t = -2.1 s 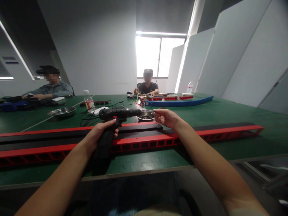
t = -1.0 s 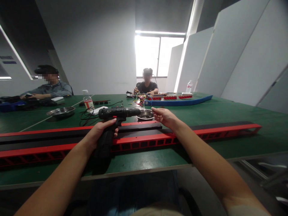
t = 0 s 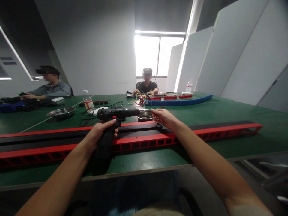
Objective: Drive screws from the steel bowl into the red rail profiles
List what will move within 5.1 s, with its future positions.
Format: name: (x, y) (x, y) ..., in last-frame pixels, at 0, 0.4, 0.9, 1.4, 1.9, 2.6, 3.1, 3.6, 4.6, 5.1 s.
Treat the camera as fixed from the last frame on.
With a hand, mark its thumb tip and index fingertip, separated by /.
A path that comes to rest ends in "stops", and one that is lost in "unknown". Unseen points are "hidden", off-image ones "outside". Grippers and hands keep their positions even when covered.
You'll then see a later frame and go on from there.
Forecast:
black cordless drill: (112, 117) (108, 115) (85, 117) (109, 106) (130, 96) (126, 96) (115, 102) (101, 108) (108, 115) (107, 116)
long red rail profile with black strip: (144, 140) (144, 140) (144, 140) (144, 140) (144, 140) (144, 140) (140, 143) (157, 139) (145, 141) (145, 141)
small dark screw: (151, 110) (150, 111) (136, 137) (136, 137) (137, 137) (137, 138) hidden hidden hidden hidden
left hand: (117, 121)/(118, 124) (115, 120)/(114, 122) (81, 126)/(82, 111) unknown
right hand: (151, 110)/(153, 113) (149, 111)/(151, 113) (146, 117)/(148, 119) (145, 119)/(147, 121) (143, 121)/(145, 123) (143, 120)/(145, 123) (139, 134)/(137, 131) (161, 132)/(160, 130) (147, 115)/(149, 116) unknown

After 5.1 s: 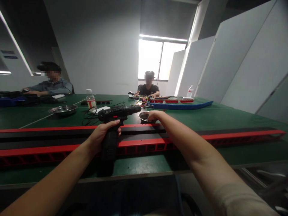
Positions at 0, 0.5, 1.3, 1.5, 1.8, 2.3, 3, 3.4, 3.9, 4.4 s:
black cordless drill: (113, 116) (114, 117) (115, 117) (114, 117) (115, 118) (115, 118) (116, 118) (113, 118) (97, 113) (128, 99)
small dark screw: hidden hidden (149, 112) (151, 115) (155, 111) (156, 111) (157, 111) (156, 112) (141, 139) (143, 141)
left hand: (121, 123)/(121, 127) (121, 123)/(121, 128) (121, 123)/(121, 128) (120, 123)/(120, 127) (121, 123)/(121, 127) (122, 125)/(121, 130) (122, 125)/(121, 129) (120, 124)/(119, 128) (91, 130)/(102, 112) (122, 96)/(122, 95)

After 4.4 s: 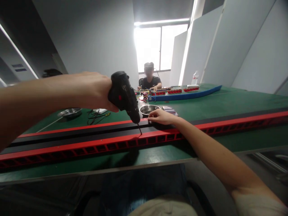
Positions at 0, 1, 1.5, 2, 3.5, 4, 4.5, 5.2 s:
black cordless drill: (122, 95) (135, 92) (127, 97) (118, 103) (114, 115) stops
small dark screw: hidden hidden hidden hidden hidden hidden (149, 112) (155, 108)
left hand: (115, 93)/(116, 91) (132, 104)/(117, 92) unknown
right hand: (148, 120)/(148, 122) (147, 120)/(148, 122) (147, 130)/(143, 126) (164, 127)/(163, 124) (152, 114)/(150, 111) (150, 113)/(151, 112) (149, 114)/(151, 113) (155, 107)/(157, 114)

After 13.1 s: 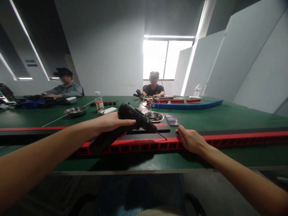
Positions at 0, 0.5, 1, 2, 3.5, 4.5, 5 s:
black cordless drill: (129, 116) (127, 120) (121, 118) (122, 119) (123, 120) (123, 121) (119, 120)
long red rail profile with black strip: (171, 142) (180, 141) (178, 142) stops
left hand: (135, 122)/(132, 125) (130, 121)/(133, 128) (122, 120)/(128, 125) (123, 122)/(127, 125) (127, 124)/(129, 129) (127, 124)/(130, 129) (125, 123)/(124, 128)
right hand: (179, 134)/(178, 134) (189, 131)/(189, 133) (155, 117)/(156, 118) (152, 122)/(153, 119) (163, 115)/(163, 119) (163, 114)/(166, 120) (161, 116)/(163, 122)

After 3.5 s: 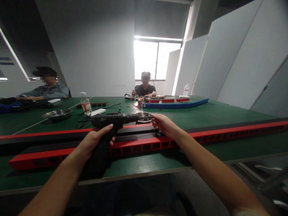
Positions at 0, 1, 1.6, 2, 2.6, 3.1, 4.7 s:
black cordless drill: (109, 122) (108, 123) (104, 122) (88, 110) (120, 100) (145, 101) (118, 109)
small dark screw: (153, 116) (152, 115) (150, 117) (137, 136) (136, 140) (137, 144) hidden
left hand: (113, 126)/(116, 132) (113, 126)/(117, 132) (110, 125)/(110, 131) (88, 121)/(94, 108) (111, 104)/(113, 98) (133, 106)/(130, 99) (113, 118)/(117, 112)
right hand: (151, 114)/(152, 119) (151, 113)/(155, 120) (150, 116)/(152, 122) (144, 127)/(146, 130) (143, 128)/(145, 131) (144, 129)/(143, 130) (155, 134)/(153, 133)

